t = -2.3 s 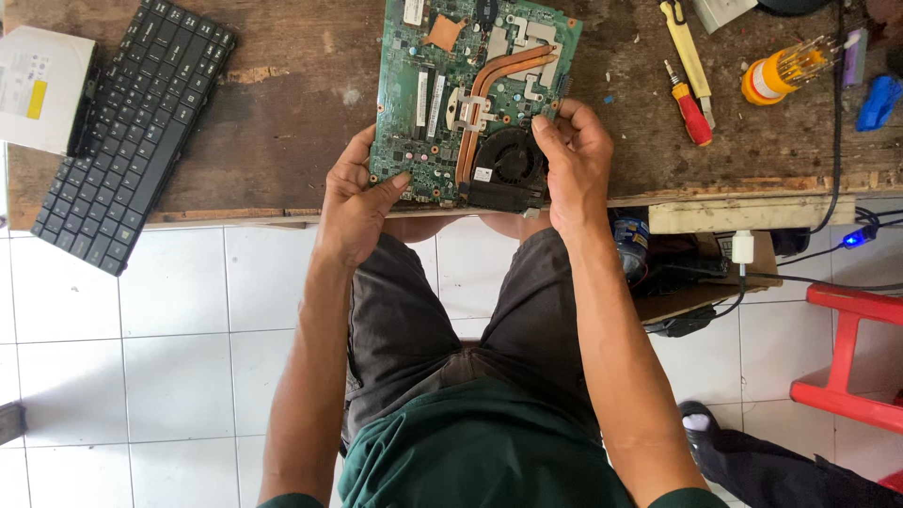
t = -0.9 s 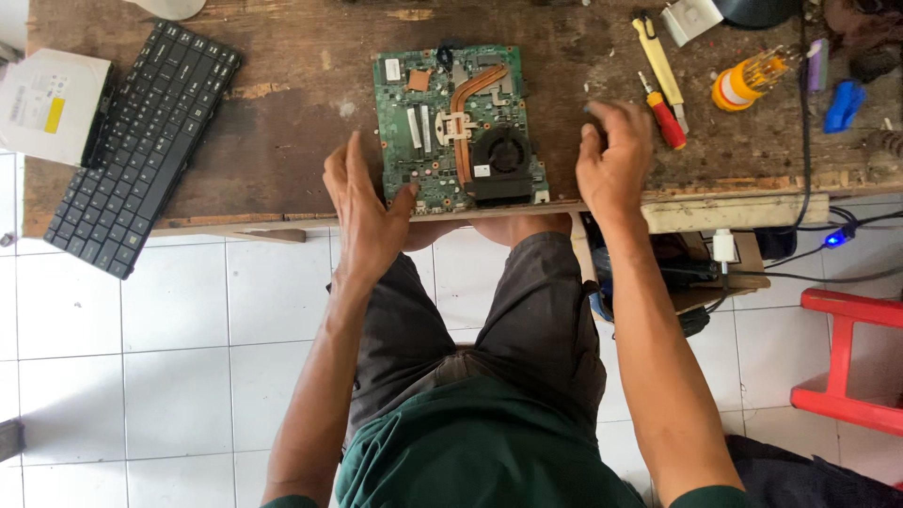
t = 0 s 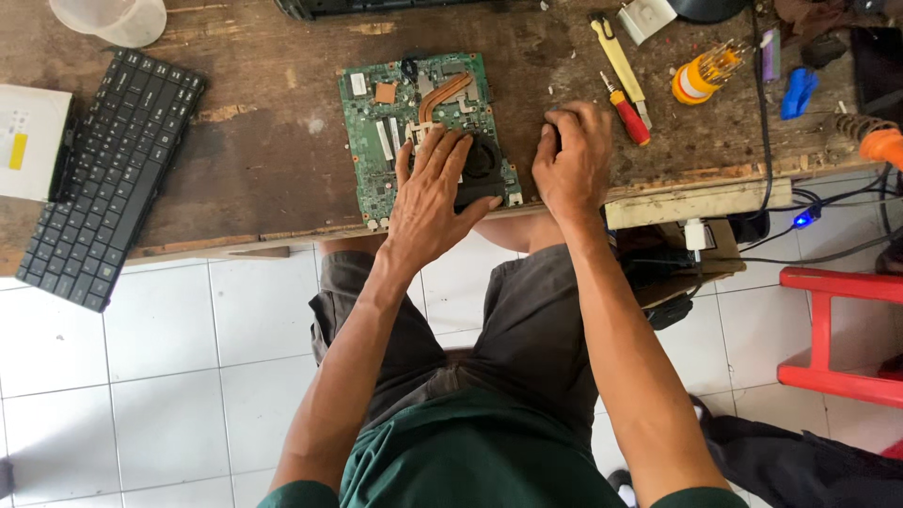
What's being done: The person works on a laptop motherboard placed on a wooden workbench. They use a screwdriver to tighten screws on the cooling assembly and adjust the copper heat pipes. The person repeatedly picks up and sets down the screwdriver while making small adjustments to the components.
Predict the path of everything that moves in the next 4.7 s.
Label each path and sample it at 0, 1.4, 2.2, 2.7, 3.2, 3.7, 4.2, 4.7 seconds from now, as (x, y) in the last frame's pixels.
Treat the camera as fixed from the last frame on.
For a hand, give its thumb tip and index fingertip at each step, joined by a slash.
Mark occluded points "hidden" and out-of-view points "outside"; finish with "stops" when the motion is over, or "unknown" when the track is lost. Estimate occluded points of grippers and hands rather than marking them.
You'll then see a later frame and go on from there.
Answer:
green laptop motherboard with fan and copper heat pipes: (427, 138) (427, 138) (427, 138) (440, 157) (424, 154) (409, 132) (421, 141) (418, 157)
left hand: (496, 198)/(469, 138) (406, 180)/(383, 147) (415, 112)/(395, 58) (445, 116)/(403, 61) (396, 91)/(380, 102) (333, 120)/(339, 119) (359, 137)/(343, 120) (347, 130)/(348, 125)
right hand: (549, 125)/(548, 119) (554, 128)/(552, 123) (552, 124)/(552, 118) (553, 125)/(551, 118) (556, 125)/(554, 119) (498, 135)/(508, 108) (492, 124)/(499, 102) (492, 131)/(497, 120)

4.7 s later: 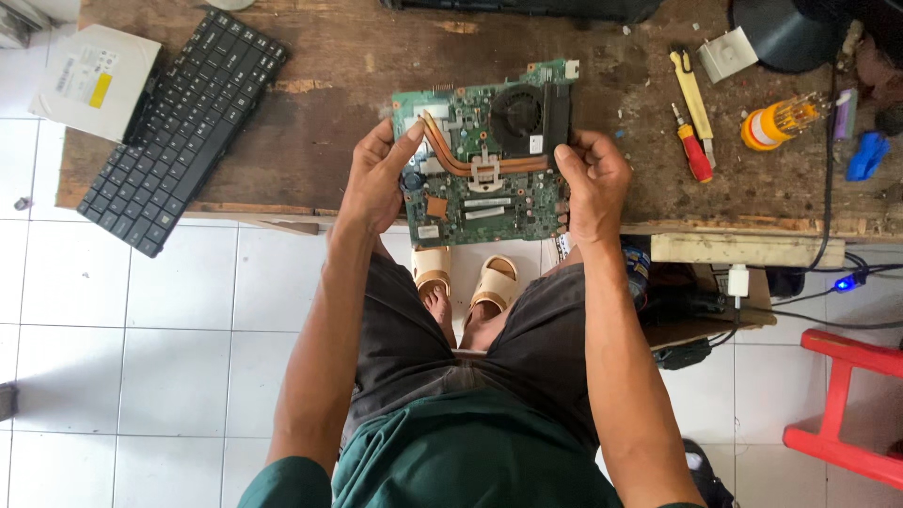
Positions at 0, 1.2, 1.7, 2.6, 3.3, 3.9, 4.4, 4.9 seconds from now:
left hand: (424, 123)/(424, 118) (444, 144)/(430, 122) (439, 149)/(428, 115) (441, 149)/(428, 107) (431, 154)/(428, 112) (431, 156)/(431, 114) (441, 144)/(436, 101) (447, 157)/(433, 106)
right hand: (559, 146)/(566, 136) (555, 152)/(563, 132) (550, 152)/(564, 130) (493, 167)/(487, 152) (556, 146)/(565, 128) (559, 149)/(572, 129) (559, 155)/(586, 118) (549, 156)/(562, 135)

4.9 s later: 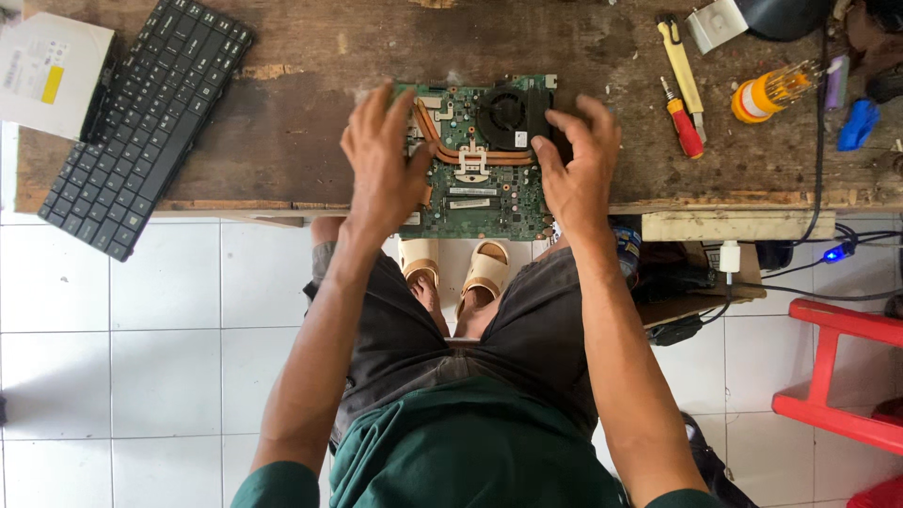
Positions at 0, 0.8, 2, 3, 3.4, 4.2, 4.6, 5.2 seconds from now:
red and yellow screwdriver: (683, 124) (682, 124) (515, 125) (485, 122) (479, 105) (485, 105) (471, 115) (477, 105)
left hand: (429, 143)/(412, 89) (476, 162)/(458, 111) (460, 167)/(456, 104) (464, 148)/(465, 124) (465, 142)/(467, 148) (465, 142)/(466, 150) (460, 143)/(469, 139) (474, 140)/(471, 128)
right hand: (535, 138)/(547, 115) (669, 157)/(698, 130) (495, 127)/(502, 117) (480, 137)/(466, 124) (452, 112)/(481, 100) (460, 107)/(475, 101) (448, 123)/(468, 103) (464, 121)/(475, 100)

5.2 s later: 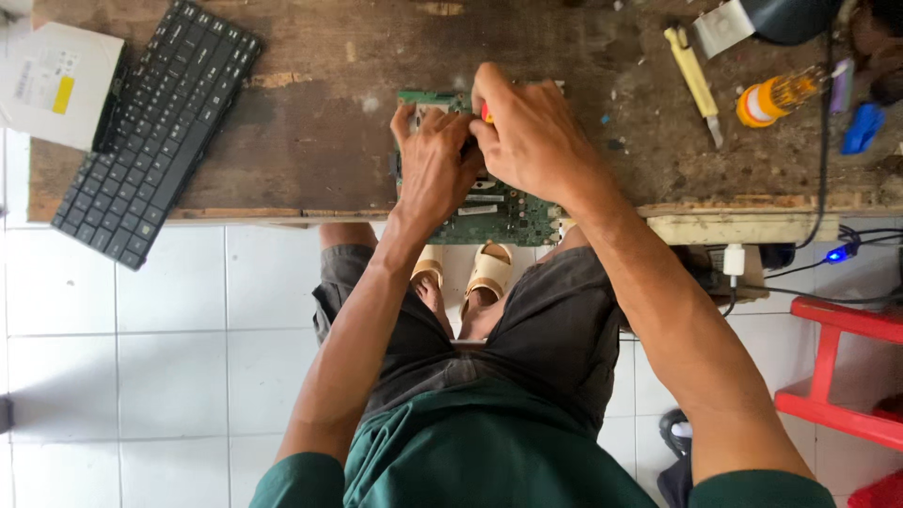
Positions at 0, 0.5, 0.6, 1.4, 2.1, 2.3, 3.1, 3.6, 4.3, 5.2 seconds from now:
red and yellow screwdriver: (487, 113) (488, 127) (492, 125) (518, 113) (512, 195) (507, 201) hidden hidden hidden hidden
left hand: (482, 144)/(479, 132) (483, 138)/(474, 144) (479, 131)/(469, 139) (481, 160)/(477, 124) (496, 167)/(503, 157) (493, 169)/(500, 163) (541, 183)/(545, 173) (549, 184)/(552, 181) (361, 106)/(349, 84) (365, 111)/(357, 88)
right hand: (472, 126)/(483, 107) (492, 132)/(510, 132) (497, 132)/(493, 134) (517, 129)/(513, 130) (514, 206)/(507, 193) (511, 214)/(502, 196) (535, 207)/(528, 190) (537, 204)/(531, 196) (686, 133)/(699, 127) (785, 96)/(799, 97)

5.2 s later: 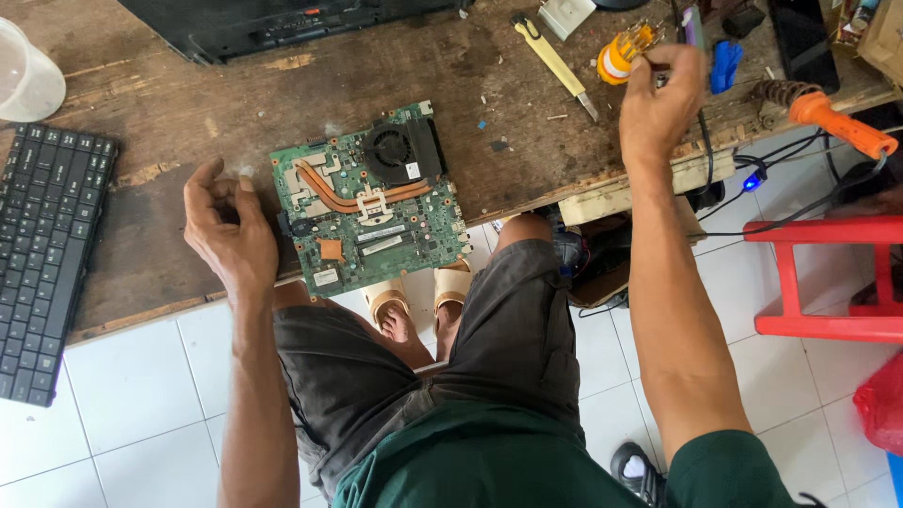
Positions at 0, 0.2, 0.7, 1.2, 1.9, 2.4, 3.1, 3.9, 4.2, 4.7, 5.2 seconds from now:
red and yellow screwdriver: hidden hidden hidden hidden hidden hidden hidden hidden hidden (634, 136) (477, 203)
left hand: (238, 183)/(222, 164) (237, 185)/(220, 165) (237, 184)/(221, 165) (237, 186)/(220, 166) (237, 186)/(221, 166) (237, 186)/(221, 166) (237, 185)/(221, 166) (236, 184)/(219, 165) (236, 186)/(220, 164) (235, 184)/(219, 165) (414, 224)/(396, 178)
right hand: (640, 59)/(651, 58) (643, 54)/(650, 56) (652, 56)/(653, 57) (623, 49)/(665, 25) (626, 67)/(661, 14) (617, 68)/(660, 17) (647, 58)/(653, 56) (654, 58)/(658, 54) (666, 53)/(663, 47) (652, 83)/(666, 80) (428, 188)/(436, 181)

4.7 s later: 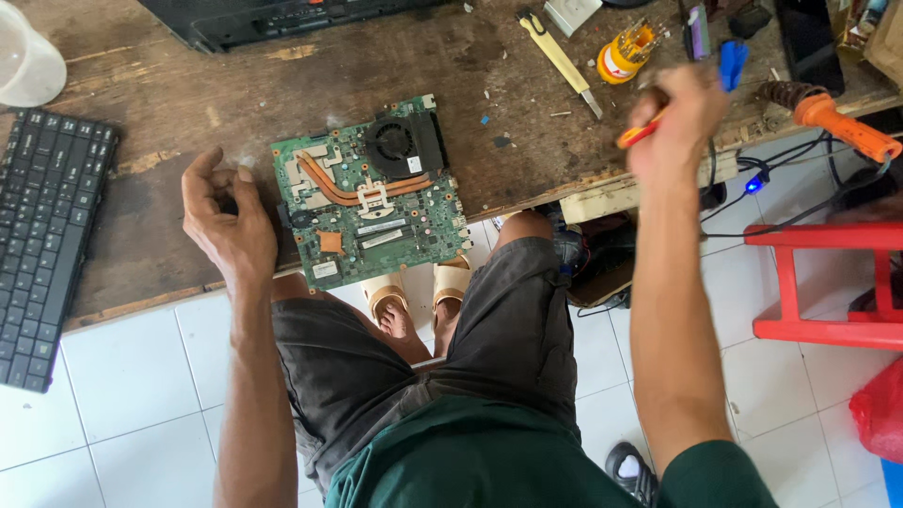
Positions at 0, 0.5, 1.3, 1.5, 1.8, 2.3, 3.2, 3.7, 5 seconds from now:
red and yellow screwdriver: (638, 134) (479, 198) (417, 216) (418, 224) (414, 229) (396, 235) (365, 121) (339, 122) (421, 148)
left hand: (236, 174)/(221, 154) (416, 217)/(398, 170) (356, 194)/(360, 189) (366, 205)/(368, 198) (357, 210)/(360, 204) (367, 222)/(368, 221) (346, 174)/(325, 150) (344, 175)/(333, 155) (349, 195)/(334, 145)
right hand: (658, 81)/(672, 77) (430, 181)/(439, 175) (396, 217)/(406, 192) (387, 227)/(391, 205) (385, 234)/(386, 215) (384, 239)/(385, 224) (342, 133)/(357, 128) (322, 139)/(333, 126) (404, 145)/(412, 144)

